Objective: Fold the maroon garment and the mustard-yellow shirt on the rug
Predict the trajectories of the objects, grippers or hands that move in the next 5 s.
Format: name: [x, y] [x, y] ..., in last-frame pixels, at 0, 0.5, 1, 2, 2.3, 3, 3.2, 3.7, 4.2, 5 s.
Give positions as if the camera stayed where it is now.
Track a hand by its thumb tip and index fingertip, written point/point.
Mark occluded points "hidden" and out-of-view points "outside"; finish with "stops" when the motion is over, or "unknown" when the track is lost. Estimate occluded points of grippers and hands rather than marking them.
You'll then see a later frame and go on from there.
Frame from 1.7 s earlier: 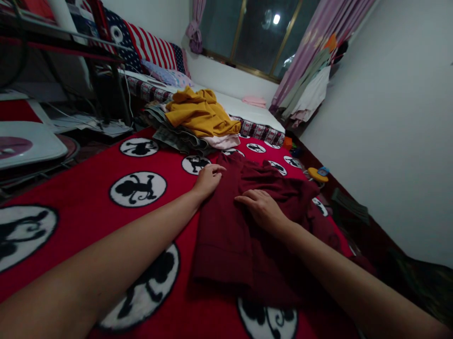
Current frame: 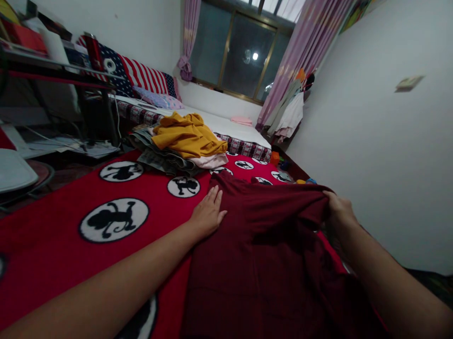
maroon garment: [262, 245] [259, 243] [240, 244] [242, 244] [243, 242] [244, 245] [244, 247] stops
left hand: [224, 211]/[221, 193] [231, 198]/[226, 186] [194, 163]/[202, 172] [194, 156]/[195, 156] [186, 154]/[188, 153] [202, 157]/[202, 152] [248, 179]/[248, 180] [227, 224]/[221, 216] [226, 217]/[225, 215] [239, 211]/[239, 198]
right hand: [321, 192]/[317, 195] [311, 182]/[311, 185] [248, 171]/[250, 169] [249, 196]/[250, 190] [246, 200]/[247, 193] [252, 181]/[247, 184] [275, 170]/[257, 179] [260, 211]/[257, 199] [244, 197]/[245, 185] [251, 193]/[251, 190]

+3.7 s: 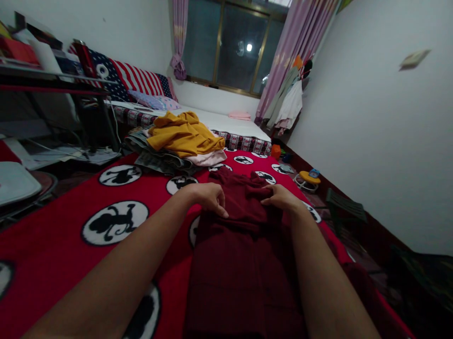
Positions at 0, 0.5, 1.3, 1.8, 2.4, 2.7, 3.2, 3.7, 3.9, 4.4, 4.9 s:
maroon garment: [246, 245] [247, 243] [248, 244] [248, 243] [246, 246] [246, 246] [253, 234] stops
left hand: [226, 219]/[221, 212] [225, 213]/[225, 210] [239, 206]/[239, 193] [223, 182]/[220, 175] [216, 194]/[215, 185] [214, 192]/[211, 187] [211, 189]/[210, 186] [208, 186]/[209, 186] [203, 182]/[205, 182] [203, 182]/[205, 184] [210, 182]/[207, 177]
right hand: [260, 204]/[257, 193] [244, 192]/[244, 180] [250, 188]/[250, 184] [238, 195]/[237, 191] [236, 195]/[234, 191] [219, 204]/[221, 199] [205, 233]/[203, 229] [200, 230]/[197, 229] [196, 224]/[192, 224] [196, 255]/[196, 254] [181, 252]/[185, 237]

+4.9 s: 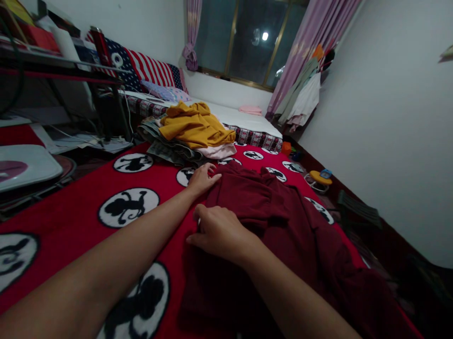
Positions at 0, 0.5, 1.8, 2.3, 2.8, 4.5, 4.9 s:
maroon garment: [263, 231] [263, 232] [258, 242] [261, 239] [258, 246] hidden [245, 235]
left hand: [219, 175]/[216, 170] [224, 170]/[224, 169] [243, 205]/[250, 196] [245, 206]/[250, 196] unknown
right hand: [190, 241]/[194, 227] [186, 246]/[190, 238] [340, 304]/[328, 258] unknown

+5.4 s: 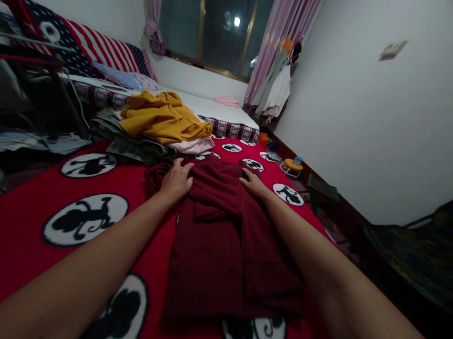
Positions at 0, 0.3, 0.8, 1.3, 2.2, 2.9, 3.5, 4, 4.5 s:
left hand: [191, 176]/[194, 163] [212, 187]/[219, 183] [229, 215]/[245, 221] [191, 193]/[198, 187] [228, 123]/[233, 97] [211, 186]/[220, 184] [222, 193]/[221, 189] [211, 174]/[214, 175] [229, 201]/[236, 195]
right hand: [240, 178]/[241, 167] [257, 201]/[252, 194] [281, 251]/[293, 267] [221, 193]/[222, 180] [274, 170]/[257, 167] [273, 176]/[274, 176] [293, 182]/[291, 178] [269, 167]/[257, 169] [242, 181]/[243, 192]

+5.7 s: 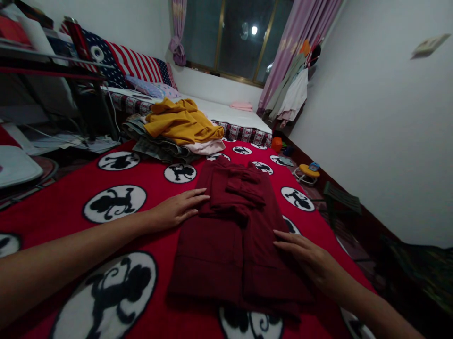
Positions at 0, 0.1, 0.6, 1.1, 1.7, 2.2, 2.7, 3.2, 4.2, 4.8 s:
maroon garment: [235, 231] [235, 231] [233, 228] [244, 177] [240, 178] [239, 183] [239, 182] [234, 183] stops
left hand: [196, 210]/[210, 200] [188, 213]/[203, 211] [182, 249]/[200, 253] [203, 155]/[204, 162] [244, 187]/[240, 176] [217, 170]/[210, 158] [217, 169]/[215, 166] [212, 164]/[212, 157] [213, 171]/[204, 171] [190, 195]/[184, 189]
right hand: [289, 255]/[271, 243] [301, 258]/[282, 248] [273, 255]/[261, 248] [289, 183]/[284, 182] [248, 183]/[246, 176] [263, 182]/[273, 175] [265, 184]/[265, 177] unknown

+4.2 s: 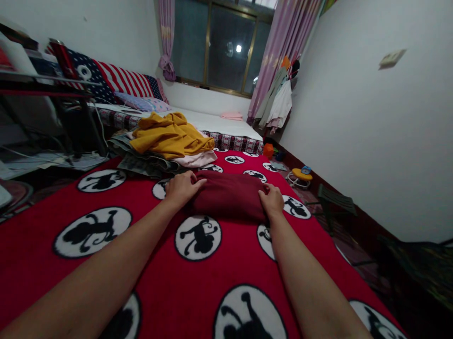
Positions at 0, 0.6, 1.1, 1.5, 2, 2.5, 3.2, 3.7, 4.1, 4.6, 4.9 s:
maroon garment: [229, 195] [226, 196] [236, 196] [237, 197] [238, 197] [225, 194] [243, 193] [254, 163] [247, 159] [233, 175] [225, 194]
left hand: [205, 184]/[196, 184] [181, 213]/[174, 207] [225, 190]/[222, 182] [221, 189]/[218, 182] [220, 189]/[218, 182] [210, 185]/[200, 176] [221, 175]/[218, 180] [246, 211]/[236, 176] [213, 184]/[229, 163] [203, 182]/[213, 170] [201, 199]/[207, 198]
right hand: [260, 190]/[264, 184] [259, 192]/[260, 188] [271, 190]/[268, 190] [265, 208]/[271, 209] [279, 211]/[279, 213] [245, 186]/[246, 186] [211, 206]/[221, 173] [267, 160]/[269, 158] [267, 165]/[266, 159] [262, 168]/[266, 160] [252, 183]/[253, 167]

